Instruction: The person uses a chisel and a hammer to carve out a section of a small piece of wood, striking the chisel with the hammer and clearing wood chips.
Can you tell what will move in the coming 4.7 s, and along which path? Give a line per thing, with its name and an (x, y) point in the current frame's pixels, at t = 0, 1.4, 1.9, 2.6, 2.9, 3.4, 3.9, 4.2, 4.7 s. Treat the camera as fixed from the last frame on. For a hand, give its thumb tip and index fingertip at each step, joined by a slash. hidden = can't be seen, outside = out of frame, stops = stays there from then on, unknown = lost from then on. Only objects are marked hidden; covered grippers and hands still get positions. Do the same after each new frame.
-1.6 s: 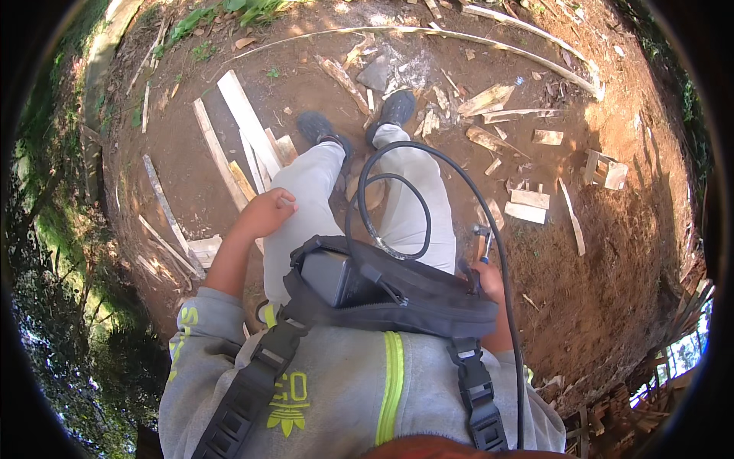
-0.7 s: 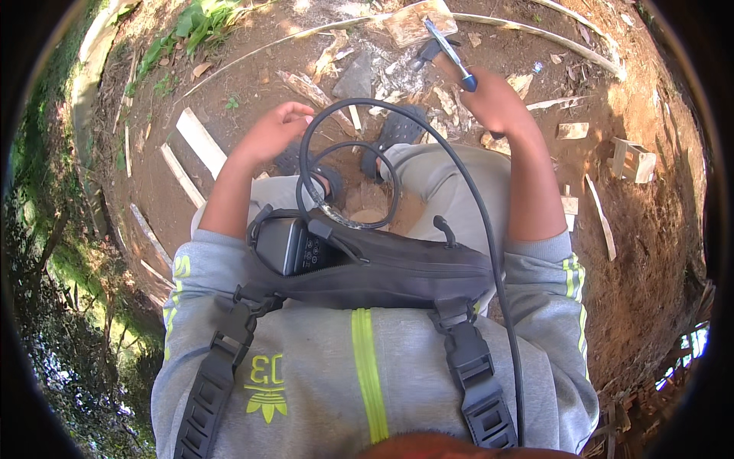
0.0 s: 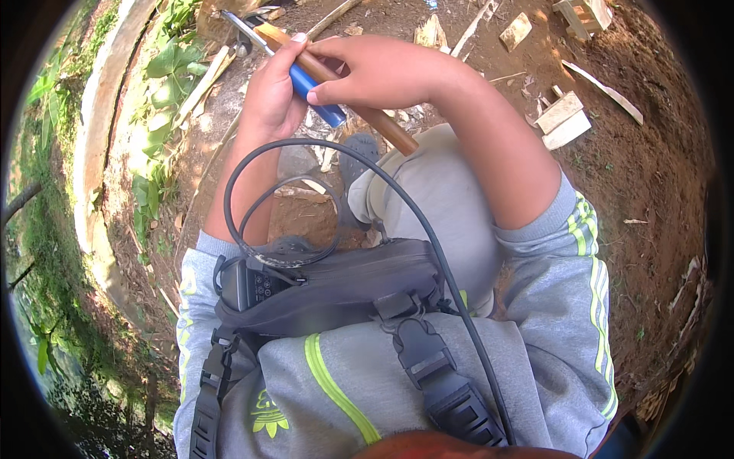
claw hammer with wooden handle: (333, 83) (186, 160) (131, 109) (205, 29) (273, 140) (243, 187) (289, 178) (245, 187) (206, 272)
blue-handled chisel: (289, 71) (183, 140) (131, 81) outside (294, 84) (260, 131) (276, 158) (235, 162) (210, 256)
small wood block: (229, 21) (198, 99) (149, 40) outside (368, 10) (310, 64) (263, 129) (246, 116) (236, 218)
left hand: (297, 38)/(323, 44) (204, 114)/(198, 123) (137, 83)/(138, 91) outside (306, 90)/(290, 98) (277, 129)/(263, 148) (288, 151)/(285, 151) (251, 152)/(250, 156) (220, 275)/(204, 272)
right hand: (322, 91)/(330, 68) (479, 264)/(480, 263) (498, 262)/(505, 261) (539, 289)/(558, 285) (538, 289)/(557, 284) (539, 290)/(556, 285) (546, 274)/(561, 270) (537, 220)/(544, 215) (422, 111)/(417, 90)

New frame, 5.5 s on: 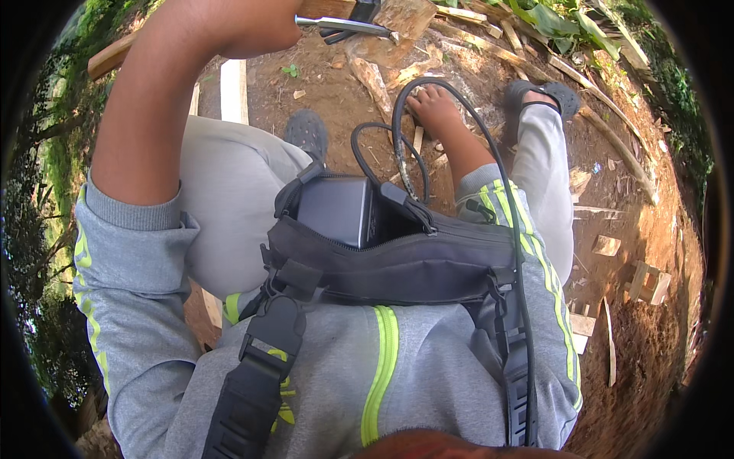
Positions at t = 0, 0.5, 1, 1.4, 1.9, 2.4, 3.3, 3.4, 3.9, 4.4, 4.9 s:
claw hammer with wooden handle: (235, 21) (247, 19) (321, 15) (471, 84) (533, 152) (509, 138) (492, 127) (495, 136) (527, 165) (520, 175) (525, 166)
blue-handled chisel: (304, 21) (318, 16) (377, 33) (517, 66) (557, 142) (547, 107) (533, 95) (536, 106) (569, 136) (553, 150) (520, 129)
small wood block: (396, 25) (400, 30) (444, 50) (595, 40) (631, 106) (619, 86) (608, 70) (612, 74) (634, 92) (606, 95) (562, 65)
flat grey stone: (422, 94) (435, 101) (434, 108) hidden hidden hidden hidden hidden hidden (442, 154) (442, 154)
left hand: (284, 25)/(281, 12) (298, 19)/(294, 7) (352, 33)/(353, 12) (534, 89)/(519, 80) (559, 166)/(553, 162) (562, 128)/(551, 119) (545, 116)/(532, 110) (553, 127)/(541, 117) (578, 154)/(564, 156) (560, 172)/(545, 184) (543, 131)/(516, 137)
right hand: (424, 114)/(410, 98) (422, 126)/(414, 114) (441, 112)/(453, 100) (423, 133)/(410, 111) (456, 182)/(470, 160) (595, 261)/(589, 246) (529, 277)/(555, 265) (549, 278)/(568, 276) (592, 278)/(598, 272) (490, 188)/(489, 186) (504, 188)/(495, 183)

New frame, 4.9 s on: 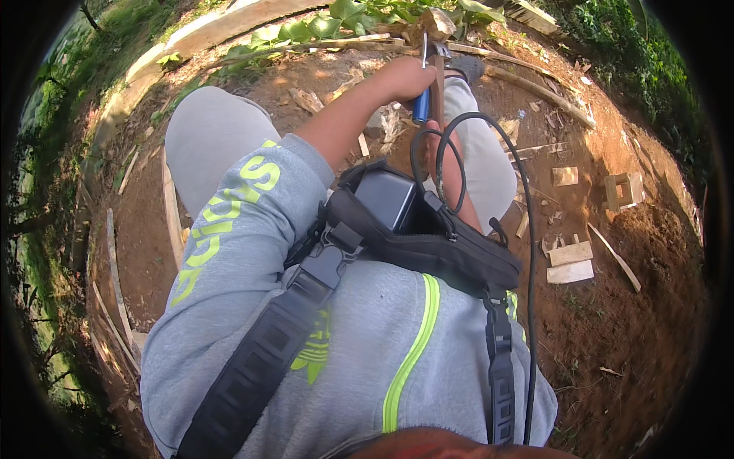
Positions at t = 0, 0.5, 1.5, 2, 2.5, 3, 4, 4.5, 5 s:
claw hammer with wooden handle: (437, 103) (449, 127) (435, 114) (437, 77) (396, 68) (415, 80) (427, 59) (439, 81) (444, 65)
blue-handled chisel: (422, 80) (375, 99) (390, 92) (395, 103) (379, 109) (391, 119) hidden hidden hidden
small wood block: (429, 28) (373, 120) (370, 115) (372, 125) (374, 123) (376, 121) hidden hidden hidden
left hand: (436, 73)/(423, 88) (386, 95)/(384, 103) (390, 99)/(384, 95) (398, 111)/(390, 107) (383, 119)/(379, 113) (424, 214)/(403, 220) (673, 257)/(669, 253) unknown
right hand: (429, 122)/(425, 130) (436, 143)/(437, 151) (422, 143)/(423, 144) (411, 110)/(422, 106) (384, 108)/(392, 100) (396, 120)/(400, 114) (399, 114)/(400, 110) stops

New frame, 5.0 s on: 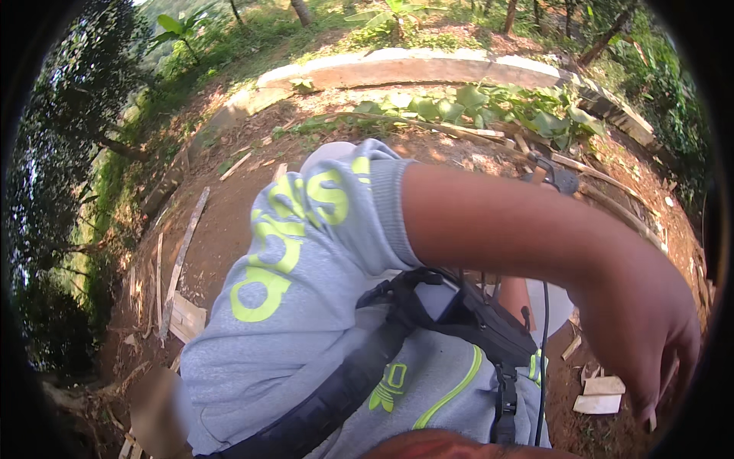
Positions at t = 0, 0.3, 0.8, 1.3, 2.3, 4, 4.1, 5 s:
claw hammer with wooden handle: (537, 176) (513, 184) (519, 187) (517, 188) (542, 198) (481, 208) (482, 203) (497, 196)
blue-handled chisel: hidden (477, 209) (482, 209) (479, 211) (471, 179) (471, 190) (470, 188) (467, 184)
left hand: (649, 386)/(661, 373) (515, 129)/(527, 117) (462, 103)/(475, 84) unknown
right hand: (491, 215)/(494, 213) (483, 208)/(490, 205) (488, 211)/(494, 209) (491, 213)/(498, 211) (510, 200)/(517, 209) (482, 227)/(487, 231) (484, 225)/(489, 229) (494, 229)/(496, 230)

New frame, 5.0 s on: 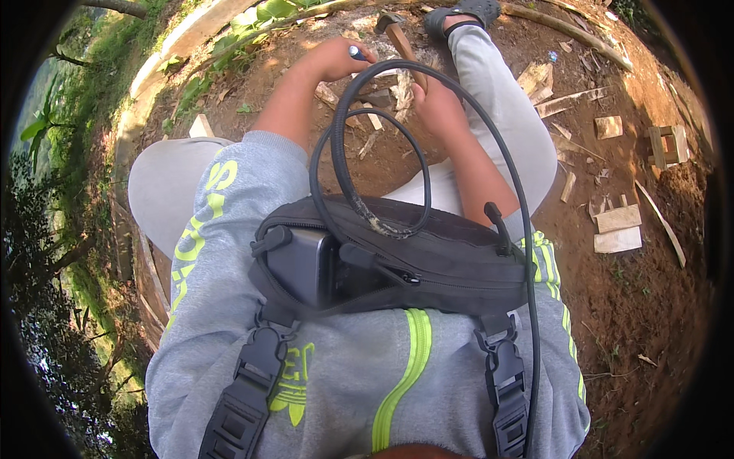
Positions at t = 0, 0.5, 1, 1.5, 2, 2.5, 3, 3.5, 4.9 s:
claw hammer with wooden handle: (406, 53) (400, 77) (401, 75) (401, 89) (398, 91) (411, 78) (438, 57) (466, 56) (422, 68)
blue-handled chisel: (358, 56) (347, 58) (343, 51) (343, 54) (343, 54) (356, 53) (390, 48) (399, 50) (379, 54)
small wood block: (376, 86) (369, 87) (371, 78) (370, 85) (369, 83) (374, 78) (387, 73) (399, 73) hidden
left hand: (371, 71)/(371, 65) (358, 66)/(360, 61) (345, 42)/(343, 45) (344, 43)/(340, 48) (346, 42)/(341, 49) (366, 46)/(357, 52) (401, 55)/(388, 55) (406, 59)/(399, 60) (398, 58)/(387, 64)
right hand: (419, 92)/(423, 92) (413, 104)/(422, 105) (412, 104)/(422, 109) (415, 111)/(427, 115) (410, 118)/(421, 121) (420, 103)/(428, 109) (455, 94)/(461, 94) (471, 102)/(476, 116) (445, 115)/(457, 121)

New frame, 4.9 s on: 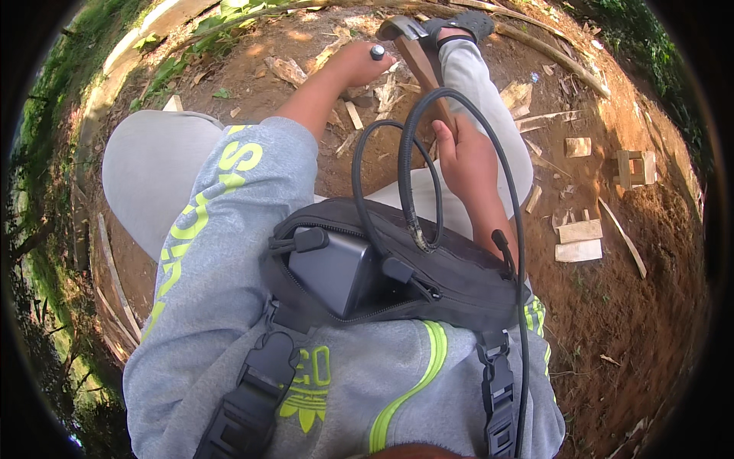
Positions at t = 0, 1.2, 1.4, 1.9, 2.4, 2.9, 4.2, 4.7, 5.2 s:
claw hammer with wooden handle: (424, 76) (468, 63) (451, 62) (430, 64) (423, 74) (423, 76) (369, 104) (365, 46) (374, 62)
blue-handled chisel: (376, 54) (387, 47) (384, 51) (376, 52) (375, 56) (377, 58) (312, 31) (311, 34) (322, 35)
left hand: (395, 61)/(382, 65) (400, 60)/(384, 65) (399, 60)/(384, 64) (393, 60)/(378, 64) (391, 62)/(375, 68) (393, 66)/(380, 70) (329, 20)/(325, 32) (331, 25)/(321, 36) (342, 27)/(335, 39)
right hand: (440, 124)/(448, 131) (454, 110)/(456, 106) (455, 109)/(460, 117) (445, 110)/(453, 113) (442, 118)/(452, 122) (443, 119)/(454, 119) (380, 116)/(389, 123) (373, 64)/(383, 71) (382, 80)/(389, 82)

